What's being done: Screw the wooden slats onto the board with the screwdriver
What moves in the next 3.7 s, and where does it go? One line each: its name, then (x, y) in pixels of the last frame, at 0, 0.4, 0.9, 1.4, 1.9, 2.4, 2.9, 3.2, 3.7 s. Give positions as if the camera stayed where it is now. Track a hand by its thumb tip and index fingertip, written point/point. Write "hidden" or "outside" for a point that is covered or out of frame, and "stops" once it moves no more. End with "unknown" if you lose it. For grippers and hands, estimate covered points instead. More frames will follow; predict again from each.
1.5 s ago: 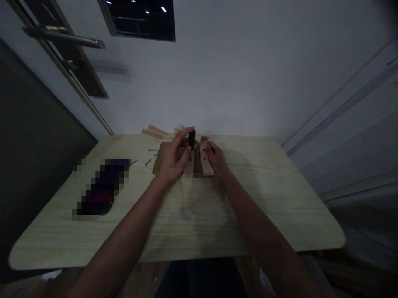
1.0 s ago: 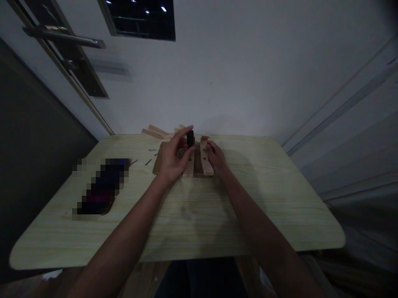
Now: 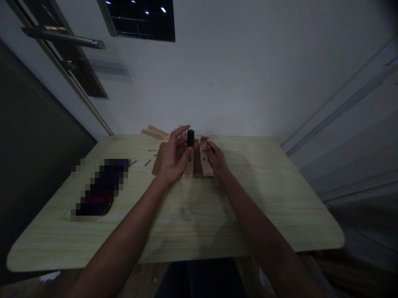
left hand: (196, 149)/(189, 126) (196, 148)/(193, 130) (194, 149)/(190, 124) (196, 148)/(193, 132) (194, 148)/(192, 128) (198, 149)/(194, 130) (195, 149)/(194, 130) (200, 146)/(197, 132) (199, 146)/(197, 131)

